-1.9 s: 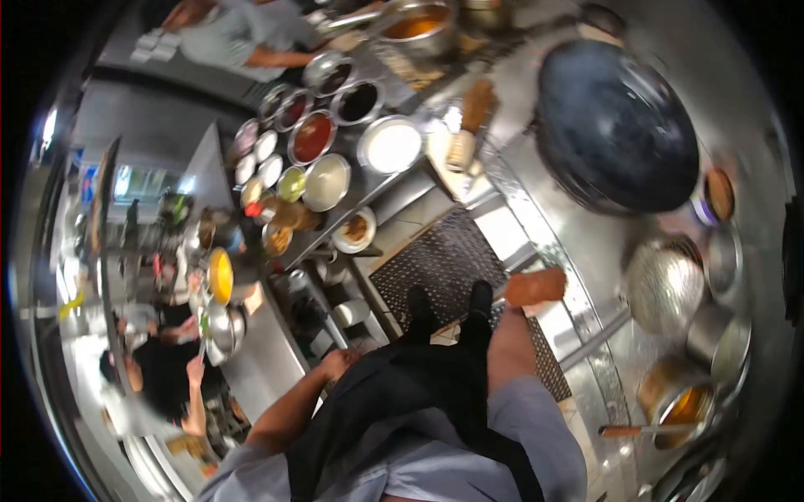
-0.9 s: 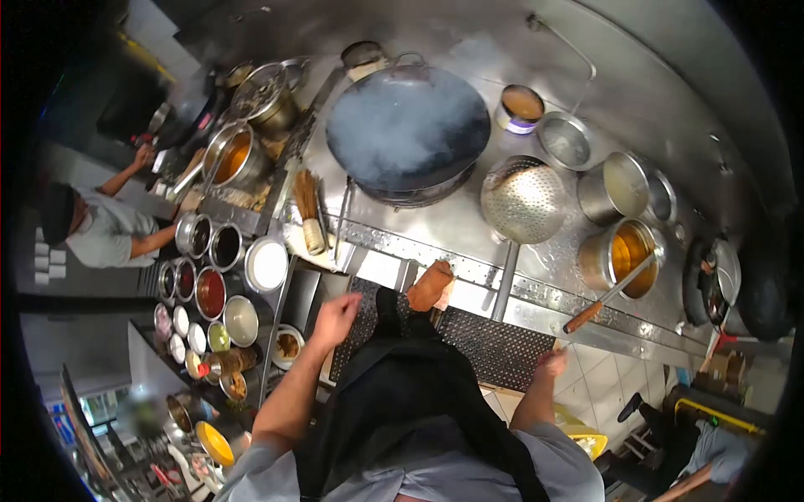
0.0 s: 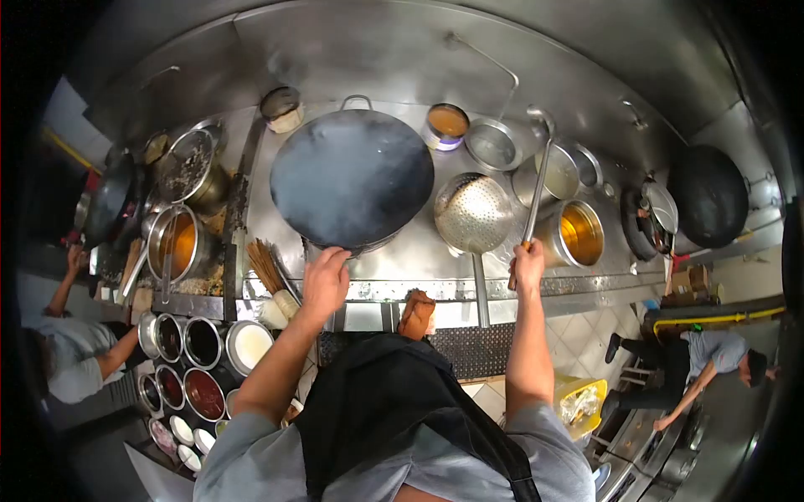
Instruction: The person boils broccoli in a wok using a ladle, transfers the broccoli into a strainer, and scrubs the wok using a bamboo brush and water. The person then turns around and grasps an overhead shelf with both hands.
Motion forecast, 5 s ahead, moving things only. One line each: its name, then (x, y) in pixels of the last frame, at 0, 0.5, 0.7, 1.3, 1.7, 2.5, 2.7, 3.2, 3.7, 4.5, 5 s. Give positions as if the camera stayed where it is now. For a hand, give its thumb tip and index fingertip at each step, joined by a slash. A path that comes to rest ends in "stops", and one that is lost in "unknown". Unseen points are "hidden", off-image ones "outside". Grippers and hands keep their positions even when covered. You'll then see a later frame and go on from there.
long metal ladle with wooden handle: (538, 191) (499, 159) (497, 144) (501, 152) (503, 150) (457, 104) (511, 130) (582, 255) (570, 257) (571, 251) (571, 248)
bamboo wok brush: (273, 277) (273, 277) (273, 277) (273, 277) (273, 277) (267, 279) (248, 263) (244, 238) (247, 225) (240, 277) (260, 236)
metal tongs: (303, 286) (303, 286) (303, 286) (303, 286) (303, 286) (303, 286) (303, 286) (303, 286) (303, 286) (297, 285) (389, 309)
left hand: (345, 267)/(348, 258) (321, 350)/(321, 343) (325, 341)/(327, 333) (314, 348)/(315, 340) (305, 345)/(306, 338) (294, 307)/(263, 295) (263, 288)/(241, 280) (235, 259)/(234, 247) (242, 245)/(239, 229) (232, 302)/(229, 280) (257, 264)/(252, 252)
right hand: (518, 247)/(522, 245) (503, 161)/(507, 163) (505, 149)/(506, 150) (498, 178)/(497, 182) (518, 155)/(514, 154) (464, 134)/(467, 134) (519, 196)/(523, 178) (566, 288)/(575, 280) (558, 269)/(565, 265) (311, 314)/(312, 287) (410, 351)/(422, 346)

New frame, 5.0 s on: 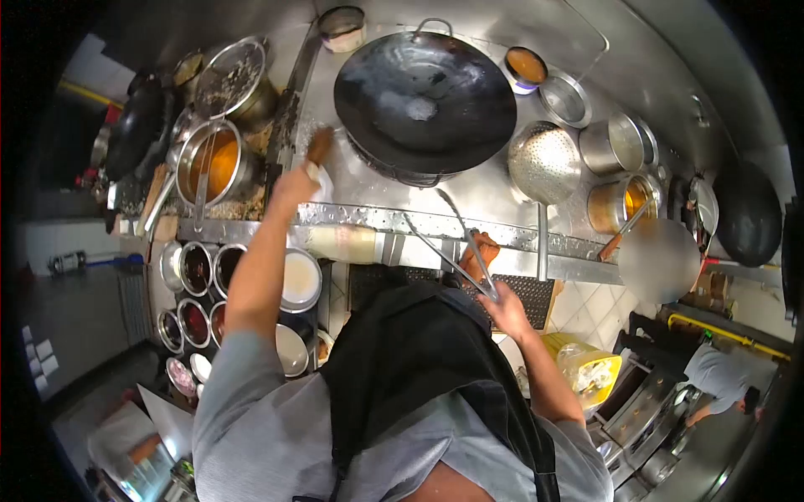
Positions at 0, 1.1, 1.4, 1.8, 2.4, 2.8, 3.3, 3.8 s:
long metal ladle with wooden handle: (632, 221) (632, 221) (632, 221) (632, 221) (632, 221) (644, 205) (586, 136) (604, 137)
bamboo wok brush: (315, 156) (294, 209) (280, 195) (319, 206) stops
metal tongs: (460, 248) (507, 259) (460, 260) (366, 210) (368, 214) (369, 217) stops
left hand: (314, 185)/(308, 172) (282, 212)/(284, 206) (260, 223)/(264, 198) (342, 235)/(314, 224) (410, 211)/(413, 193) (443, 195)/(446, 183) (411, 343)/(409, 337) (407, 350)/(408, 352)
right hand: (480, 297)/(490, 292) (509, 307)/(507, 311) (487, 307)/(493, 305) (375, 249)/(384, 246) (595, 244)/(600, 239) (618, 221)/(619, 220) (588, 164)/(590, 164) (624, 159)/(617, 155)

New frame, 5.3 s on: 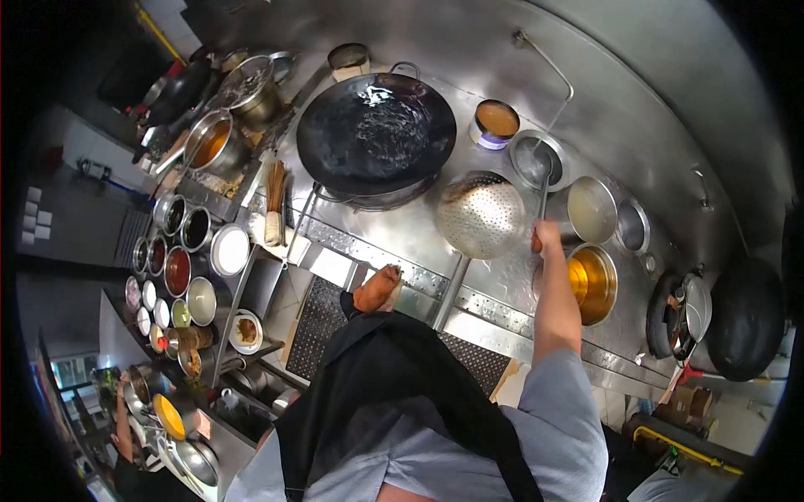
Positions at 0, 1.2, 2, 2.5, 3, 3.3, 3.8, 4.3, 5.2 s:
long metal ladle with wooden handle: (544, 198) (456, 202) (580, 201) hidden hidden hidden hidden hidden hidden
left hand: (295, 386)/(294, 391) (320, 352)/(319, 344) (309, 330)/(315, 333) (307, 386)/(308, 382) (274, 409)/(281, 405) (272, 427)/(271, 418) (298, 442)/(298, 438) (243, 495)/(236, 491) unknown
right hand: (537, 221)/(535, 222) (497, 251)/(478, 236) (555, 255)/(574, 238) (529, 297)/(529, 297) (374, 262)/(383, 246) (194, 360)/(171, 343) (189, 395)/(173, 395) (185, 400)/(180, 406) (116, 464)/(110, 468)

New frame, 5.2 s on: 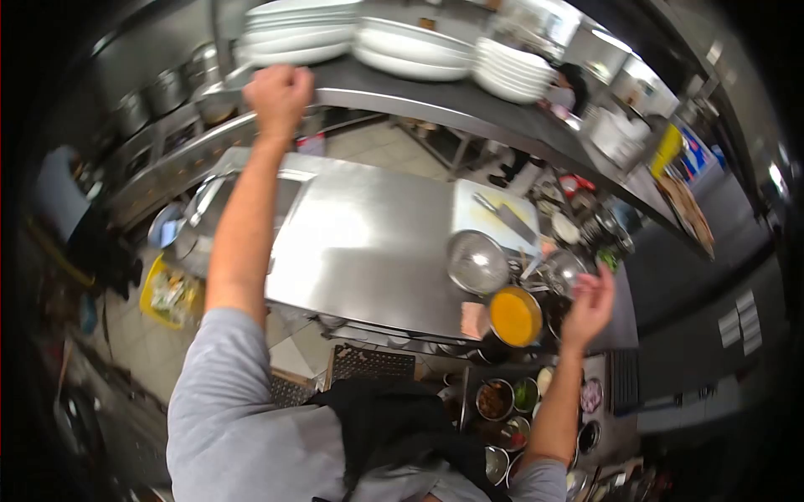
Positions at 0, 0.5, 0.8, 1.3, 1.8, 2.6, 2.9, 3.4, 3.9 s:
right hand: (587, 284)/(600, 264) (540, 128)/(545, 115) (531, 128)/(537, 122) (536, 131)/(539, 124) (537, 137)/(542, 126) (540, 143)/(548, 135) stops

